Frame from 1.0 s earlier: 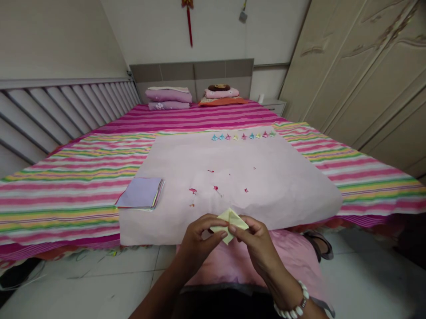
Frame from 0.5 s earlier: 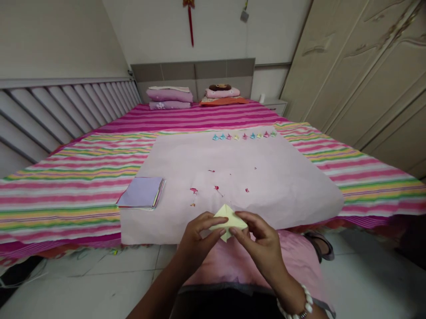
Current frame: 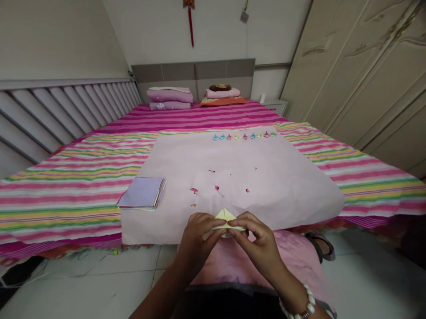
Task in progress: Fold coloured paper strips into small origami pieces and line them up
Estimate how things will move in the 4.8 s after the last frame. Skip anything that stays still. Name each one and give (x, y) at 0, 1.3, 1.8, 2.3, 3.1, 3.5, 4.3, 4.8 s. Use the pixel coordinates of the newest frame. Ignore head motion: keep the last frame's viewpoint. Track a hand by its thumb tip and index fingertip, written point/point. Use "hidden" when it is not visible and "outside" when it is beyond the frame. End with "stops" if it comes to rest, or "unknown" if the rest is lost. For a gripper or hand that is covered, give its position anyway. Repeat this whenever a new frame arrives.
yellow folded origami paper: (226, 220) (228, 232) (227, 246) (229, 226) (230, 232) (232, 225) (229, 230) (231, 225)
left hand: (224, 230)/(227, 225) (227, 230)/(228, 235) (227, 231)/(225, 238) (229, 229)/(228, 231) (223, 225)/(218, 227) (228, 226)/(228, 219) (224, 226)/(230, 217) (229, 228)/(224, 210)
right hand: (231, 229)/(227, 225) (232, 237)/(234, 226) (225, 238)/(232, 243) (231, 223)/(234, 231) (232, 226)/(228, 226) (231, 226)/(227, 228) (238, 225)/(232, 224) (229, 227)/(232, 208)

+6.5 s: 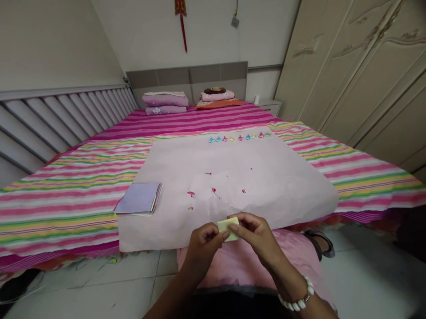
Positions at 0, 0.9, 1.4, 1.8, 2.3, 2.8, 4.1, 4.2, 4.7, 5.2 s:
yellow folded origami paper: (228, 229) (226, 229) (226, 233) (226, 235) (227, 233) (226, 230) (221, 226) (221, 227) (222, 220) (227, 232)
left hand: (228, 231)/(219, 245) (217, 225)/(217, 220) (222, 234)/(216, 231) (225, 234)/(223, 232) (223, 234)/(226, 228) (222, 229)/(224, 231) (226, 228)/(223, 229) (224, 227)/(221, 235) (225, 227)/(224, 231) (227, 239)/(227, 248)
right hand: (230, 224)/(229, 223) (232, 230)/(233, 217) (229, 234)/(236, 229) (230, 233)/(230, 228) (230, 233)/(228, 228) (233, 233)/(231, 230) (225, 227)/(228, 236) (223, 229)/(227, 237) (229, 221)/(229, 233) (229, 235)/(225, 227)

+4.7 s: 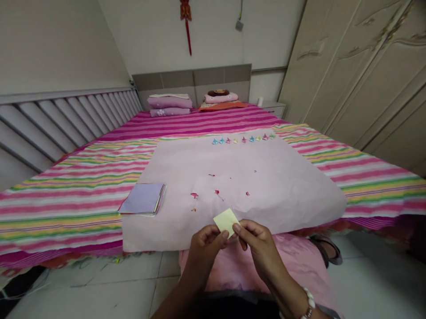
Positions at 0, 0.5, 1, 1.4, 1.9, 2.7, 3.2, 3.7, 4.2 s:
yellow folded origami paper: (226, 222) (231, 235) (229, 231) (229, 229) (230, 234) (230, 232) (225, 233) (223, 241) (217, 235)
left hand: (229, 230)/(228, 234) (231, 242)/(231, 251) (219, 228)/(224, 225) (226, 230)/(228, 230) (223, 230)/(228, 228) (230, 237)/(226, 236) (228, 233)/(229, 233) (226, 235)/(223, 240) (212, 224)/(213, 236)
right hand: (234, 224)/(233, 236) (233, 238)/(229, 229) (233, 234)/(236, 237) (232, 231)/(231, 231) (235, 231)/(234, 227) (231, 232)/(231, 222) (229, 235)/(230, 219) (225, 237)/(230, 243) (223, 228)/(224, 234)

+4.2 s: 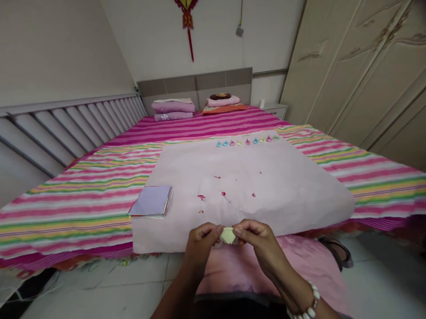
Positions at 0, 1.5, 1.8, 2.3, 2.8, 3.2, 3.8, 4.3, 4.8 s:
yellow folded origami paper: (228, 235) (239, 219) (238, 216) (239, 213) (236, 212) (236, 216) (236, 209) (240, 211) (240, 218)
left hand: (222, 224)/(223, 236) (234, 217)/(237, 209) (234, 214)/(229, 213) (240, 218)/(235, 206) (236, 215)/(234, 204) (232, 208)/(232, 203) (232, 205)/(230, 206) (237, 214)/(238, 222) (238, 215)/(237, 228)
right hand: (234, 228)/(234, 233) (244, 213)/(241, 215) (243, 212)/(238, 210) (238, 211)/(235, 209) (241, 212)/(237, 211) (242, 214)/(236, 215) (243, 208)/(240, 201) (241, 210)/(244, 216) (241, 211)/(245, 221)

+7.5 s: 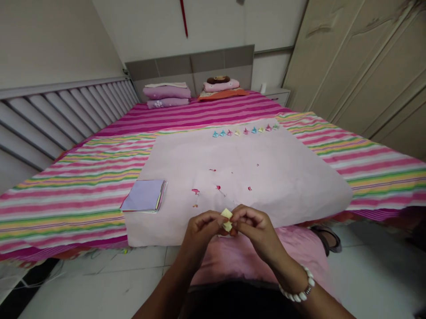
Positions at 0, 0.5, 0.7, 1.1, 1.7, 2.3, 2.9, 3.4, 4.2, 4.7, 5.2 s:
yellow folded origami paper: (227, 220) (228, 216) (228, 216) (228, 214) (229, 217) (225, 219) (230, 215) (232, 209) (234, 216) (229, 220) (229, 228)
left hand: (226, 220)/(229, 222) (231, 224)/(220, 221) (232, 224)/(220, 220) (229, 221)/(218, 209) (227, 218)/(220, 204) (228, 219)/(218, 201) (230, 217)/(218, 201) (232, 214)/(226, 209) (219, 210)/(225, 212) (229, 223)/(225, 224) (226, 224)/(226, 224)
right hand: (231, 222)/(233, 222) (230, 224)/(231, 210) (230, 221)/(230, 212) (230, 220)/(231, 213) (232, 218)/(232, 217) (234, 220)/(231, 218) (233, 216)/(233, 217) (234, 210)/(237, 212) (236, 220)/(239, 221) (229, 225)/(232, 222) (231, 225)/(233, 226)

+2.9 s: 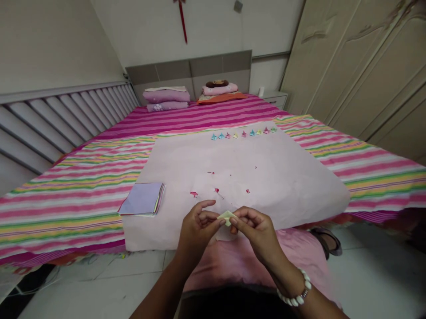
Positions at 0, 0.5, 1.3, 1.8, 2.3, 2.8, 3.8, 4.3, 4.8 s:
yellow folded origami paper: (227, 218) (230, 212) (231, 220) (226, 223) (226, 231) (228, 233) (229, 229) (227, 235) (228, 234)
left hand: (228, 220)/(216, 204) (229, 218)/(224, 212) (217, 213)/(223, 215) (227, 226)/(223, 227) (223, 227)/(223, 227) (225, 228)/(225, 230) (226, 232)/(231, 230) (225, 231)/(222, 247) (226, 227)/(221, 244)
right hand: (230, 219)/(231, 220) (231, 213)/(234, 215) (233, 223)/(237, 224) (226, 228)/(230, 225) (228, 229)/(230, 229) (232, 230)/(231, 235) (229, 229)/(231, 232) (227, 231)/(227, 234) (230, 223)/(235, 231)

